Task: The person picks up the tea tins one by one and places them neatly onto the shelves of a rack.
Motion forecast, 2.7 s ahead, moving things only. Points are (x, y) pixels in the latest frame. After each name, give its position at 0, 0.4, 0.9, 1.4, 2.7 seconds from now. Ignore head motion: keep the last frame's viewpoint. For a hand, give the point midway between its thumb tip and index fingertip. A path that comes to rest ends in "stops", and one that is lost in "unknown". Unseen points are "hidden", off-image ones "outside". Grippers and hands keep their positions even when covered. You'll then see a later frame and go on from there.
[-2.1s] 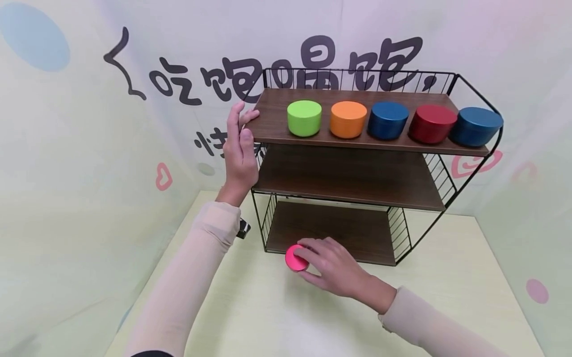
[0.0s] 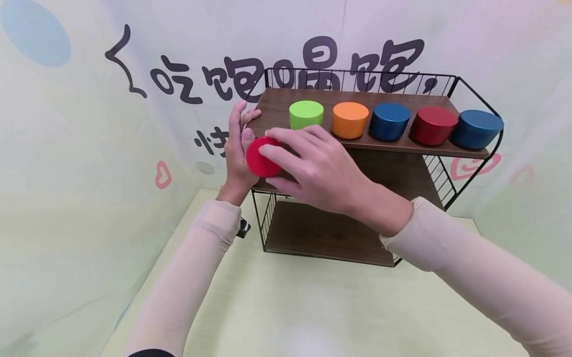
small red round tea tin: (265, 157) (263, 133) (262, 116) (262, 114) (267, 116)
right hand: (257, 168) (255, 143) (252, 124) (253, 120) (279, 91)

